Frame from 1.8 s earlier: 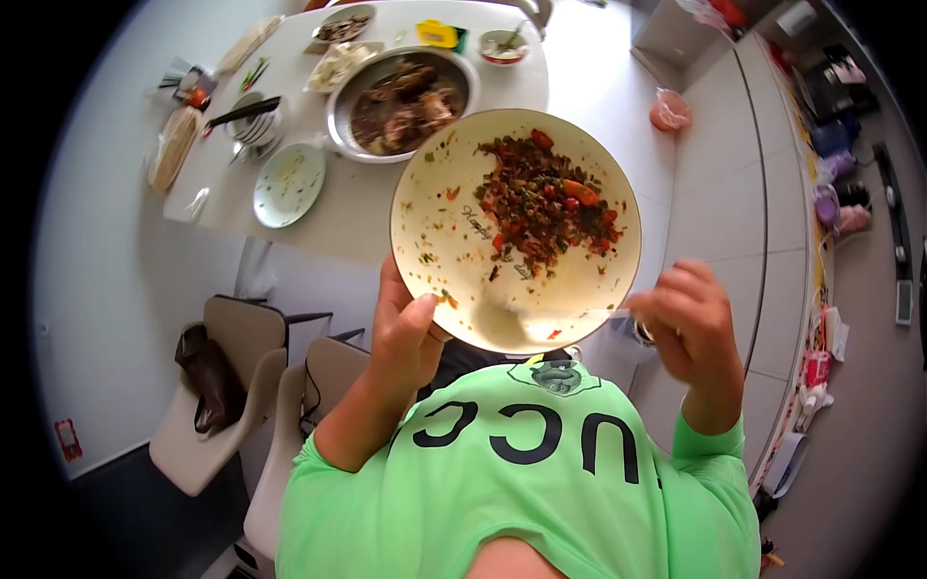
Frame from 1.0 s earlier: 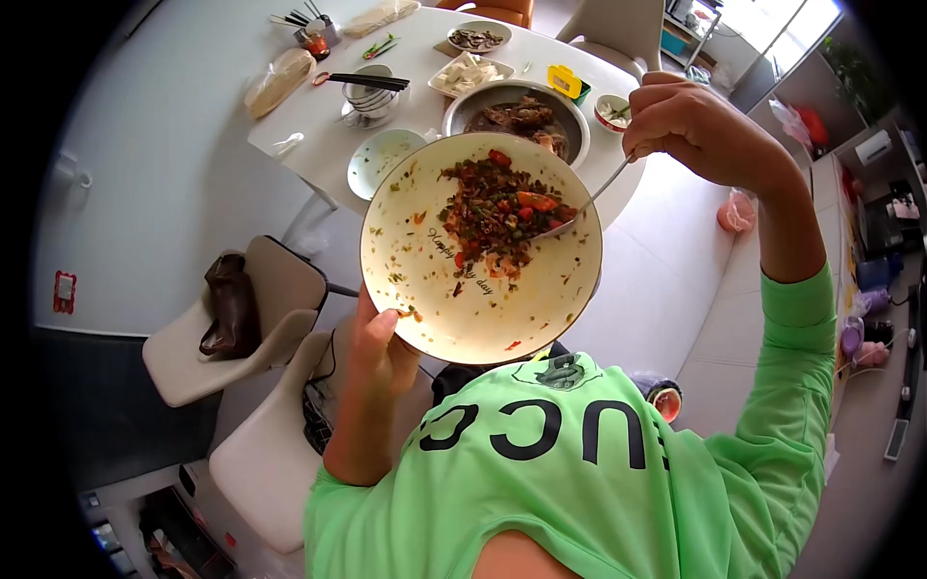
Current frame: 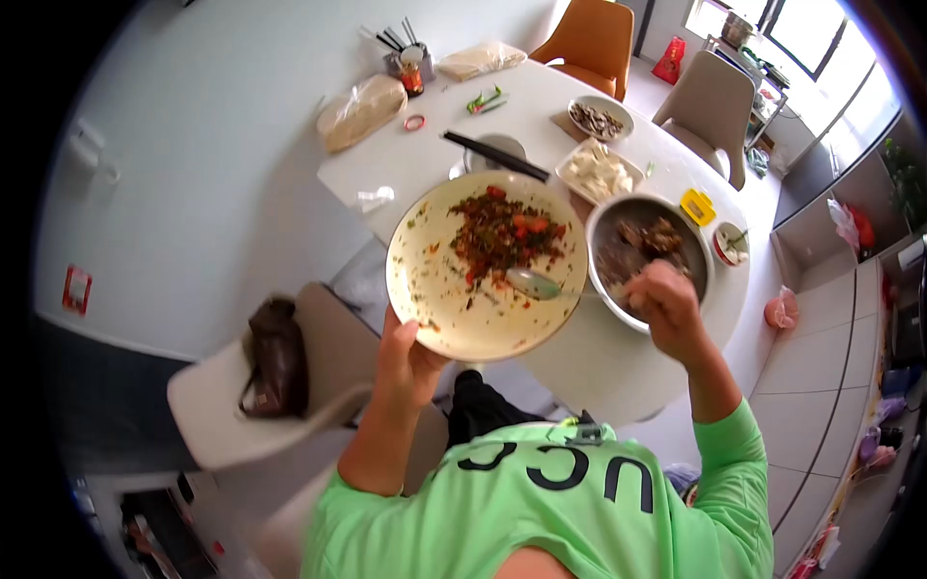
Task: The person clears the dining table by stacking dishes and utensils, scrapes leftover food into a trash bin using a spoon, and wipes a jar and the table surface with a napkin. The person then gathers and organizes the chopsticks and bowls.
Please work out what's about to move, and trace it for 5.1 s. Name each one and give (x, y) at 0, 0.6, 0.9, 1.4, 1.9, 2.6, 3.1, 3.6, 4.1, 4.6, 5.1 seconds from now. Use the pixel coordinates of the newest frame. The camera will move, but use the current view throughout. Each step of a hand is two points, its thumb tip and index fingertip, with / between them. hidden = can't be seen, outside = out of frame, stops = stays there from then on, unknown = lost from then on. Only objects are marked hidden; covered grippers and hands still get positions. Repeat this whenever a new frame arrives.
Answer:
cream bowl of leftovers: (487, 265) (374, 128) (383, 120) (365, 151) (348, 168) (353, 167) (359, 177) (359, 177) (362, 185) (361, 181) (358, 172)
metal spoon: (565, 291) (425, 148) (473, 144) (489, 169) (479, 171) stops
red jar lid: (414, 122) (414, 122) (414, 122) (414, 122) (414, 122) (412, 125) (419, 144) (426, 168) stops
white napkin: (375, 198) (375, 198) (375, 198) (375, 198) (375, 198) (375, 198) (375, 198) (408, 122) (438, 91) (421, 133) (404, 114)
left hand: (413, 322)/(427, 280) (329, 150)/(346, 144) (357, 141)/(363, 137) (338, 177)/(347, 172) (324, 196)/(330, 189) (323, 184)/(330, 181) (331, 194)/(338, 190) (329, 192)/(338, 190) (332, 199)/(340, 194) (328, 196)/(336, 191) (327, 183)/(336, 183)
right hand: (635, 295)/(634, 294) (445, 139)/(444, 135) (489, 149)/(488, 144) (503, 175)/(499, 161) (432, 205)/(435, 202) (417, 136)/(419, 124) (430, 189)/(433, 174) (427, 136)/(427, 133) (454, 90)/(453, 92) (444, 141)/(437, 143) (420, 123)/(416, 126)

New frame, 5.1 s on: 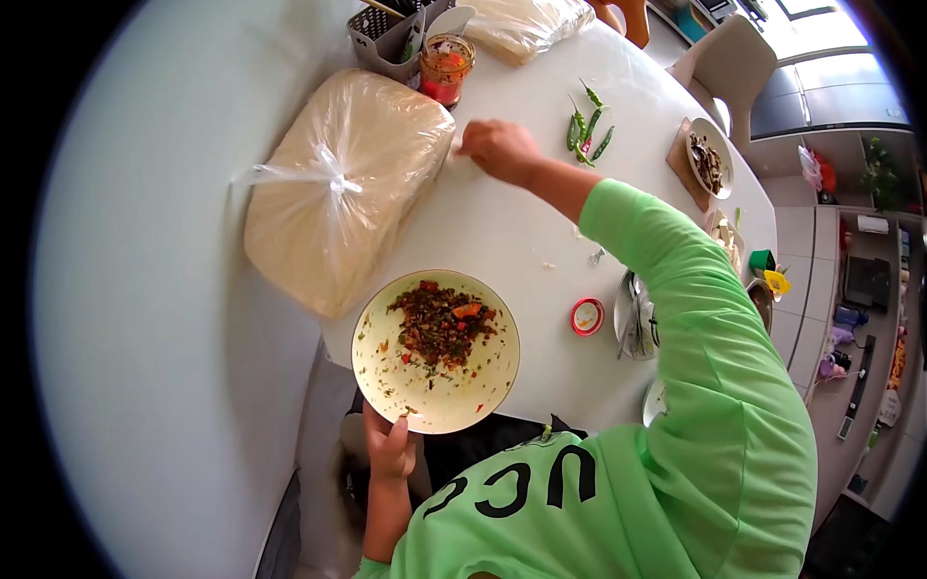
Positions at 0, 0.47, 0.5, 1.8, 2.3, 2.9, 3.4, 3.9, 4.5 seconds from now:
cream bowl of leftovers: (436, 352) (463, 286) (466, 284) (500, 241) stops
white napkin: (458, 149) (592, 248) (594, 245) hidden hidden hidden (594, 82) (593, 97) (543, 68)
bunch of green chilies: (585, 135) (585, 135) (585, 135) (581, 122) (479, 96) stops
left hand: (403, 420)/(381, 379) (425, 344)/(410, 312) (428, 340)/(413, 308) (448, 293)/(440, 272) (405, 357)/(399, 336) (413, 361)/(414, 344) (426, 358)/(425, 340) (435, 355)/(438, 340) (436, 354)/(440, 341)
right hand: (472, 152)/(457, 157) (595, 236)/(590, 241) (601, 232)/(595, 239) (582, 139)/(589, 136) (572, 76)/(596, 82) (513, 144)/(525, 132) (594, 67)/(590, 68) (598, 98)/(588, 98) (552, 68)/(544, 66)

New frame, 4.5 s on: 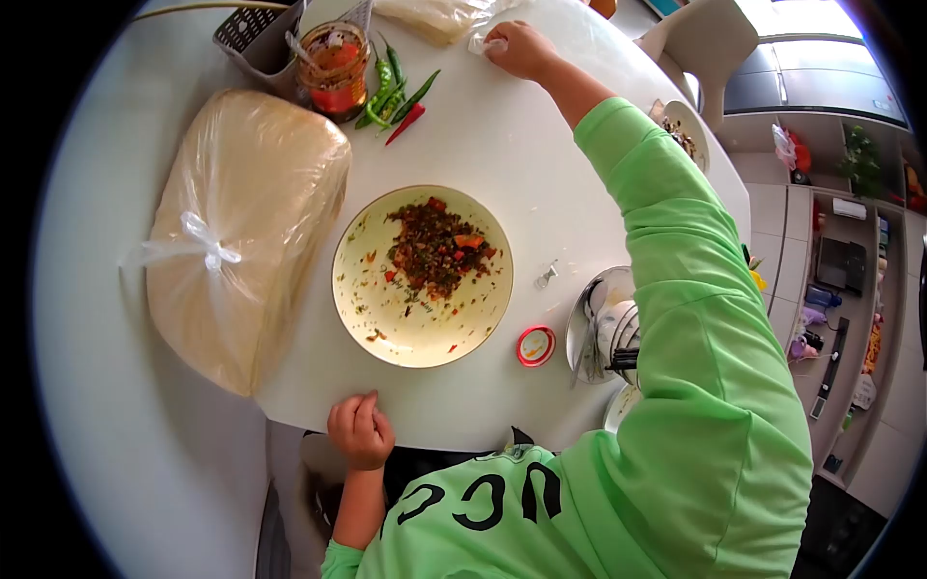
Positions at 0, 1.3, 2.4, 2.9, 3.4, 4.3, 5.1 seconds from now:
red jar lid: (536, 346) (536, 346) (387, 151) (379, 158) stops
white napkin: (482, 45) (611, 229) (550, 441) (528, 419) (525, 413) (526, 416) (514, 406)
small metal spoon: (301, 51) (301, 51) hidden (302, 48) (330, 57) (318, 98) hidden
left hand: (369, 408)/(370, 395) (515, 416)/(529, 389) (406, 166)/(402, 108) (292, 47)/(271, 45) (334, 57)/(340, 42) (308, 133)/(309, 117) (192, 113)/(193, 125)
right hand: (494, 45)/(484, 42) (627, 232)/(607, 222) (562, 450)/(562, 448) (542, 429)/(535, 425) (540, 424)/(532, 419) (542, 428)/(534, 423) (529, 417)/(526, 413)

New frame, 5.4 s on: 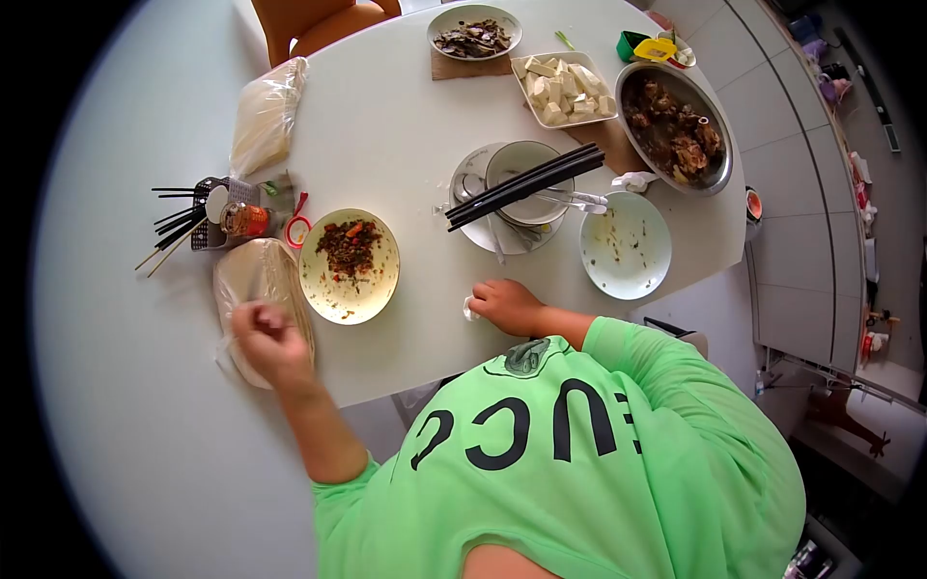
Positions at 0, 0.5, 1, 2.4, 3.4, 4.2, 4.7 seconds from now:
red jar lid: (297, 232) (297, 232) (297, 232) (297, 232) (258, 184) (282, 348) (297, 321)
glass chili sauce jar: (249, 220) (249, 220) (249, 220) (201, 272) (283, 360) (355, 368) (363, 350)
left hand: (247, 301)/(250, 311) (474, 261)/(462, 264) (502, 249)/(497, 250) (210, 258)/(189, 272) (299, 350)/(239, 364) (337, 392)/(332, 303) (356, 351)/(336, 292)
right hand: (486, 311)/(484, 308) (482, 311)/(482, 308) (481, 310)/(484, 308) (311, 211)/(300, 210) (251, 206)/(250, 176) (296, 373)/(259, 375) (309, 349)/(276, 337)

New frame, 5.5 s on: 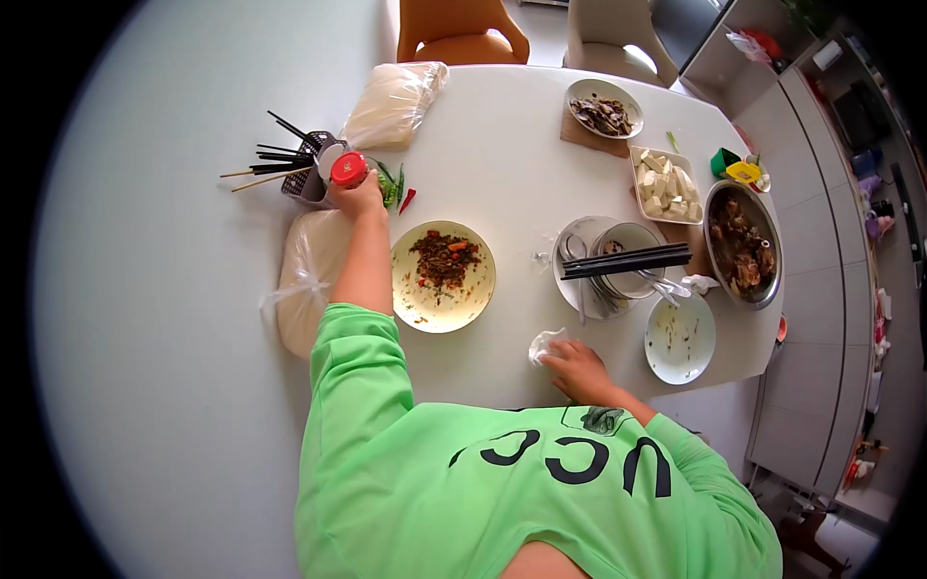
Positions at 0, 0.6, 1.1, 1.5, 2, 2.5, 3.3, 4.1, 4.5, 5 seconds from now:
red jar lid: (349, 169) (347, 172) (417, 170) (506, 217) (580, 265) (633, 294) (534, 217) (421, 136) stops
white napkin: (546, 346) (545, 353) (559, 202) (541, 177) (545, 190) (586, 293) (600, 164) (557, 353) (539, 336) (532, 362)
glass chili sauce jar: (355, 185) (353, 186) (460, 217) (515, 281) (555, 339) (568, 344) (516, 244) (431, 154) stops
left hand: (375, 169)/(351, 167) (366, 172)/(339, 177) (438, 206)/(440, 177) (528, 293)/(501, 215) (536, 356)/(583, 259) (598, 351)/(579, 235) (544, 274)/(470, 176) (445, 150)/(386, 136) (487, 242)/(474, 225) (536, 353)/(536, 359)
right hand: (557, 376)/(547, 361) (558, 355)/(553, 355) (575, 221)/(572, 203) (552, 228)/(535, 201) (582, 255)/(552, 227) (630, 282)/(597, 309) (599, 150)/(583, 147) (571, 349)/(562, 346) (558, 338)/(558, 333) (573, 358)/(567, 351)

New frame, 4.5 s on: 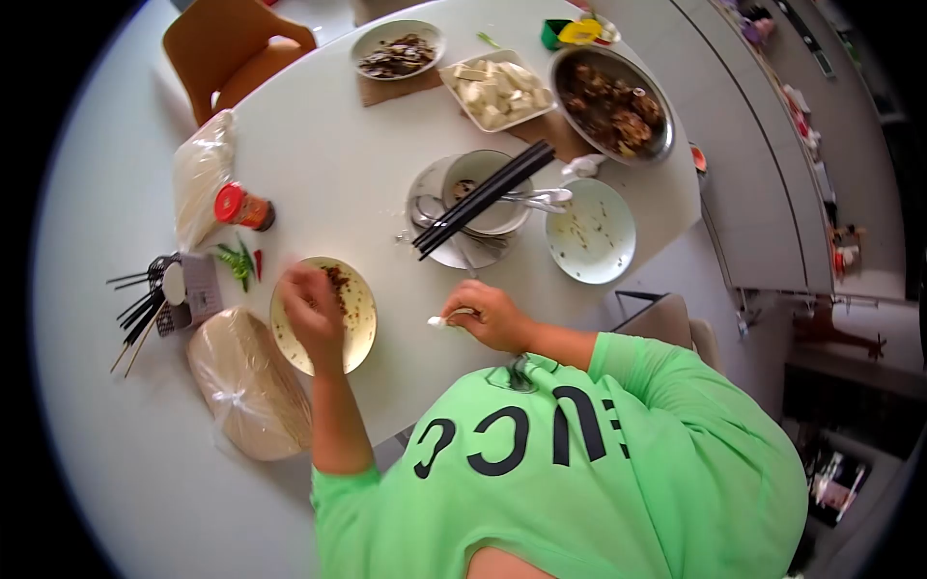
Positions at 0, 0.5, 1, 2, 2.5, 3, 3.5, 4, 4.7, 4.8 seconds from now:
metal spoon: (536, 201) (536, 201) (536, 201) (521, 209) (601, 229) (653, 240) (648, 225) (642, 243) stops
white napkin: (439, 320) (453, 345) (403, 278) hidden hidden hidden hidden hidden hidden hidden
bundle of black chopsticks: (484, 198) (484, 198) (484, 198) (503, 182) (587, 193) (646, 213) (642, 207) (630, 220) stops
stack of bowls on a plate: (472, 201) (472, 201) (472, 201) (476, 212) (547, 212) (615, 223) (608, 220) (603, 226) stops
left hand: (324, 277)/(306, 266) (443, 343)/(449, 344) (394, 288)/(401, 269) (488, 214)/(471, 206) (577, 224)/(561, 207) (637, 238)/(622, 227) (636, 237)/(621, 227) (621, 232)/(615, 223) (620, 218)/(619, 211) (619, 223)/(618, 211)
right hand: (452, 319)/(448, 315) (481, 326)/(472, 322) (512, 245)/(508, 230) (500, 247)/(498, 235) (567, 256)/(563, 238) (629, 265)/(624, 252) (631, 256)/(626, 252) (622, 262)/(621, 271) (646, 253)/(642, 254) (645, 255)/(642, 252)

